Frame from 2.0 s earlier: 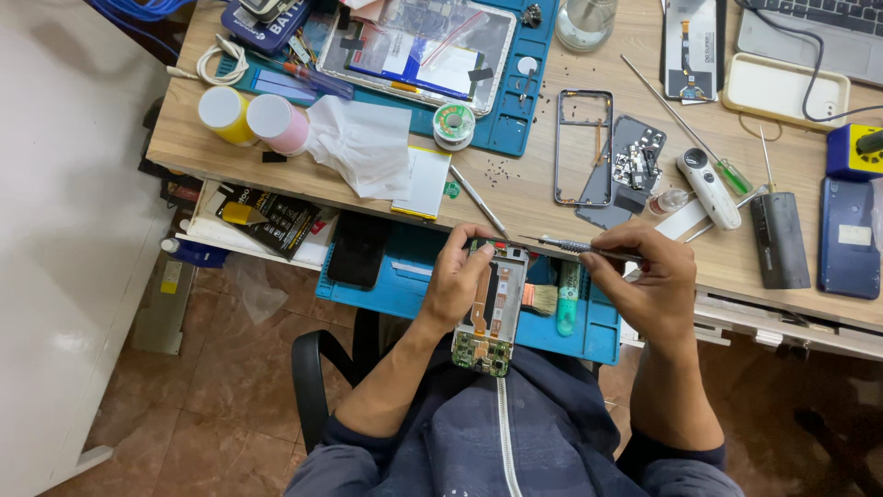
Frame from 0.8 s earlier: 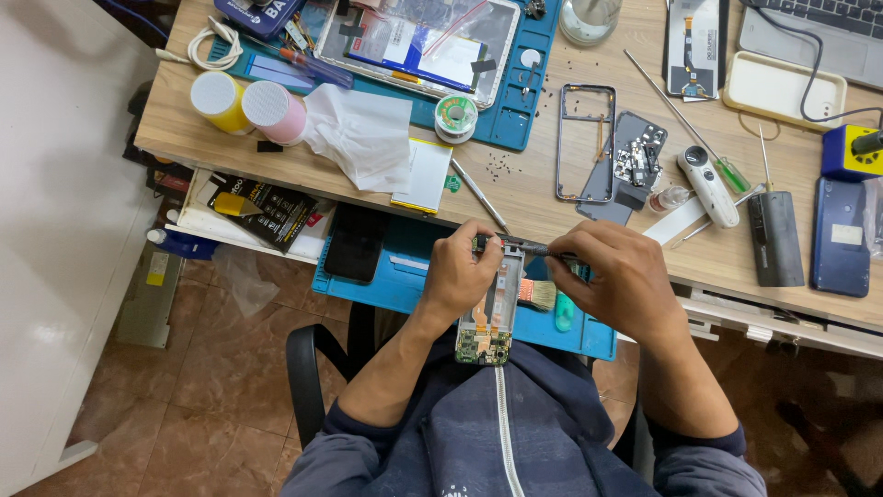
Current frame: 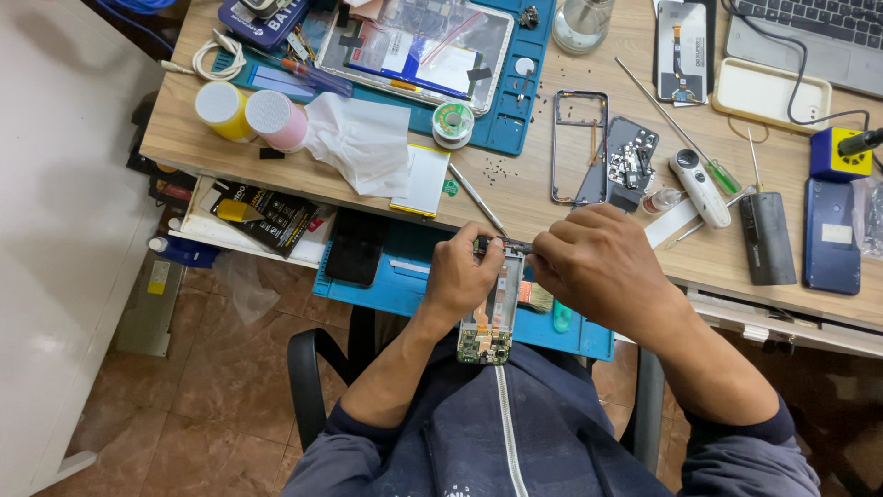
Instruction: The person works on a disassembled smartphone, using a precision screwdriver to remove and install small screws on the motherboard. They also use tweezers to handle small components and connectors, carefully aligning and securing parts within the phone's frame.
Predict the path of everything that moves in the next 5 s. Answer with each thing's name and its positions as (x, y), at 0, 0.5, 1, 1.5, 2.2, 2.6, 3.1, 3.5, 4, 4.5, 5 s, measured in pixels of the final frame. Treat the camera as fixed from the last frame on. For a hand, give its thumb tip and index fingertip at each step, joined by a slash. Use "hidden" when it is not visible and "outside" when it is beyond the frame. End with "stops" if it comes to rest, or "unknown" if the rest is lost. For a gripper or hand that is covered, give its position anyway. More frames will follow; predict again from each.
precision screwdriver with red cap: (526, 248) (525, 248) (525, 249) (522, 250) (520, 250) (536, 251) (529, 252) (526, 256) (528, 254) (630, 162) (536, 191)
left hand: (495, 241)/(497, 245) (499, 243)/(497, 246) (502, 245)/(499, 246) (500, 243)/(500, 245) (501, 245)/(499, 248) (500, 244)/(500, 248) (496, 245)/(498, 248) (498, 246)/(499, 247) (495, 245)/(497, 247) (496, 241)/(492, 249) (473, 241)/(484, 252)
right hand: (540, 248)/(551, 259) (536, 250)/(548, 260) (539, 244)/(554, 256) (536, 247)/(549, 258) (535, 244)/(551, 248) (526, 258)/(540, 238) (537, 247)/(555, 254) (531, 251)/(550, 258) (535, 251)/(551, 254) (631, 158)/(630, 148) (541, 204)/(545, 203)

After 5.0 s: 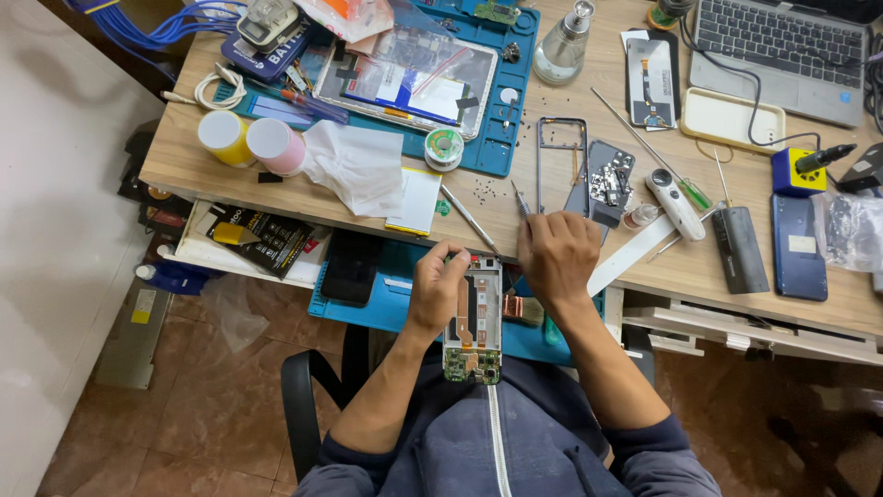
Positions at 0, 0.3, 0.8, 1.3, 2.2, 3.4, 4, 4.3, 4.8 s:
disassembled smartphone chassis: (473, 319) (470, 319) (456, 322) (478, 318) stops
slim silver precision knife: (466, 217) (466, 217) (461, 213) (584, 246) (541, 256) (543, 290) (545, 281) (539, 287) (540, 297)
left hand: (465, 257)/(477, 267) (452, 254)/(466, 262) (433, 258)/(449, 265) (476, 265)/(480, 266) (484, 262)/(486, 270) (488, 271)/(481, 268) stops
right hand: (529, 222)/(533, 220) (526, 222)/(537, 219) (479, 233)/(478, 209) (554, 247)/(567, 243) (521, 260)/(520, 253) (524, 287)/(509, 287) (520, 278)/(514, 272) (516, 281)/(505, 279) (521, 286)/(504, 293)

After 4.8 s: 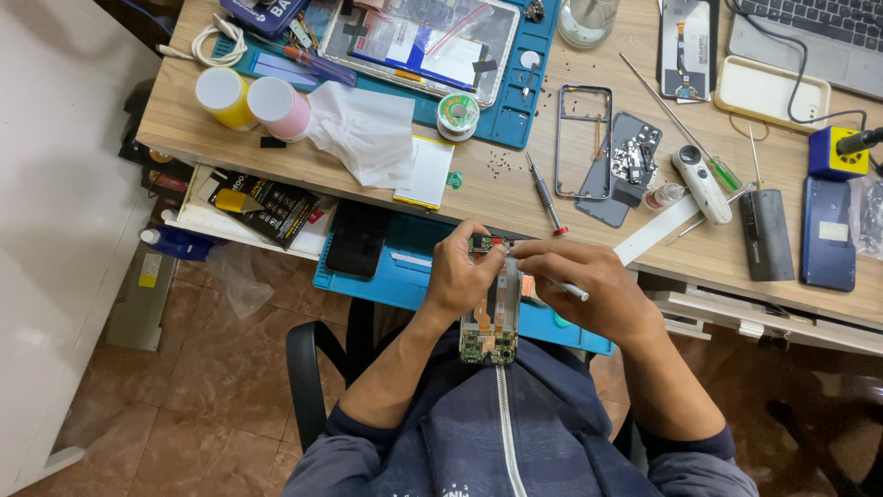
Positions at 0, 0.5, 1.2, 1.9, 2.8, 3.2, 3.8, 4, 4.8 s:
slim silver precision knife: (559, 282) (546, 261) (544, 250) (541, 237) stops
right hand: (537, 267)/(519, 274) (528, 253)/(517, 257) (533, 247)/(525, 254) (527, 242)/(523, 239) (527, 247)/(524, 243) (525, 246)/(528, 241) (520, 248)/(529, 243) (523, 246)/(528, 241) (514, 246)/(511, 237)

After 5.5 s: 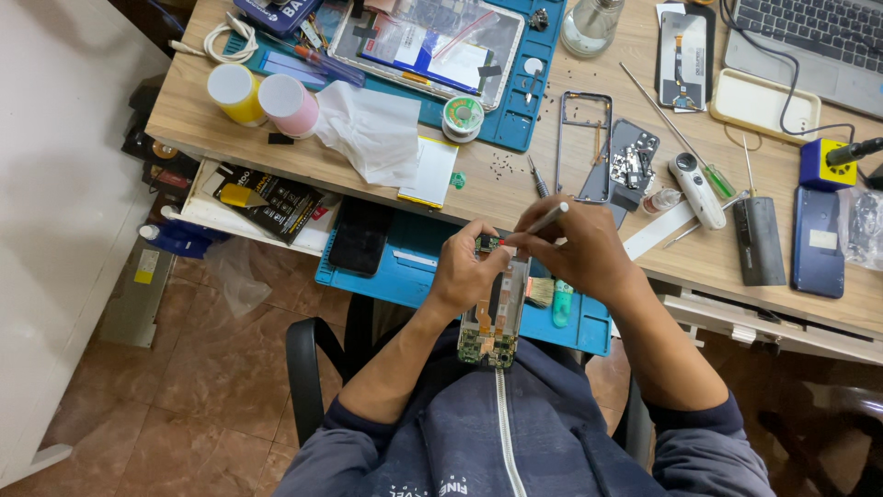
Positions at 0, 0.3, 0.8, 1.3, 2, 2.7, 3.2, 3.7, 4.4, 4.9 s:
disassembled smartphone chassis: (493, 304) (492, 304) (492, 305) (492, 306) (492, 306) (492, 305) (493, 304) (493, 303) (469, 300) (460, 301)
slim silver precision knife: (539, 224) (536, 222) (537, 226) (535, 229) (535, 232) (534, 236) (531, 237) (532, 235) (541, 184) (478, 183)
left hand: (513, 254)/(505, 255) (512, 251)/(505, 256) (506, 252)/(501, 254) (505, 251)/(500, 255) (508, 250)/(501, 253) (507, 250)/(500, 250) (508, 250)/(502, 250) (505, 248)/(500, 249) (476, 247)/(471, 250) (467, 248)/(462, 250)
right hand: (517, 238)/(523, 222) (516, 232)/(555, 175) (529, 234)/(539, 193) (528, 236)/(536, 195) (535, 241)/(536, 202) (535, 241)/(539, 204) (529, 240)/(529, 210) (527, 239)/(533, 205) (538, 209)/(543, 166) (481, 195)/(475, 176)

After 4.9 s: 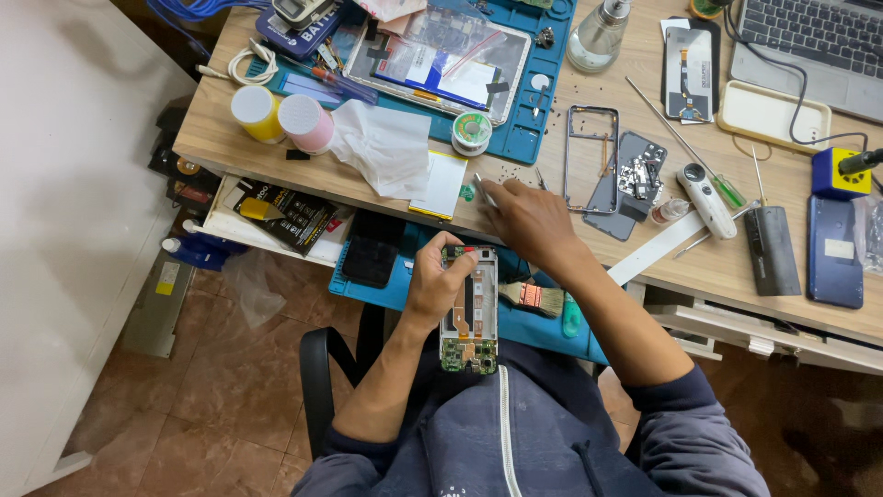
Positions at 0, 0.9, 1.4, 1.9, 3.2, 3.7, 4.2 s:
disassembled smartphone chassis: (469, 309) (480, 306) (487, 311) (497, 315) (502, 319) (501, 324) (498, 326)
precision screwdriver with red cap: (542, 185) (567, 204) (581, 235) (605, 249) (597, 253) stops
left hand: (475, 257)/(470, 259) (478, 252)/(481, 253) (495, 254)/(492, 262) (501, 256)/(502, 264) (497, 249)/(502, 263) (508, 251)/(518, 237) (508, 252)/(514, 258)
right hand: (489, 205)/(482, 187) (568, 231)/(576, 192) (593, 260)/(578, 226) (589, 262)/(586, 245) (574, 257)/(572, 248) (579, 259)/(579, 248) (577, 262)/(579, 248)

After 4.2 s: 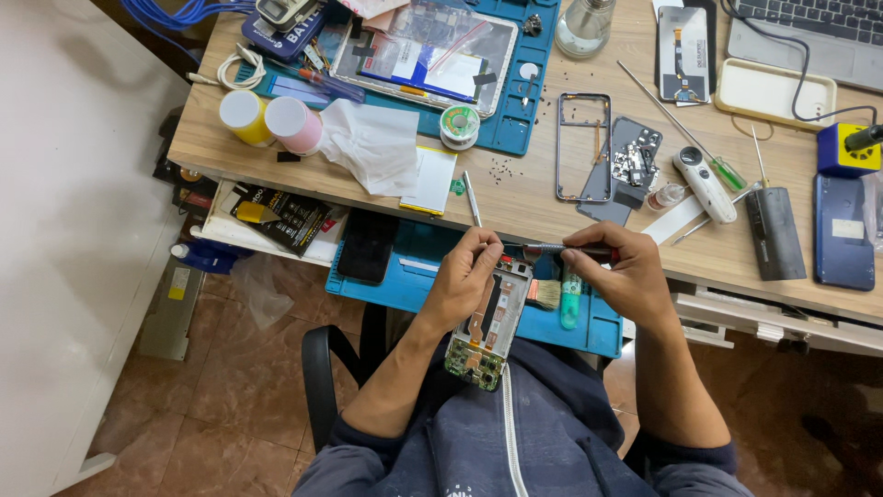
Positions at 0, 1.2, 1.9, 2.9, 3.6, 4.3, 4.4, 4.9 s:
disassembled smartphone chassis: (488, 322) (488, 323) (495, 327) (568, 244) (560, 261) (555, 261) stops
precision screwdriver with red cap: (561, 248) (559, 249) (571, 254) (617, 212) (575, 236) (559, 229) stops
left hand: (496, 247)/(504, 252) (502, 251)/(505, 254) (487, 251)/(510, 259) (505, 211)/(526, 209) (507, 229)/(524, 232) stops
right hand: (566, 254)/(568, 240) (562, 257)/(563, 242) (578, 261)/(582, 248) (624, 219)/(629, 209) (582, 242)/(580, 235) (572, 236)/(565, 231) (571, 236)/(563, 232) (565, 237)/(561, 238)

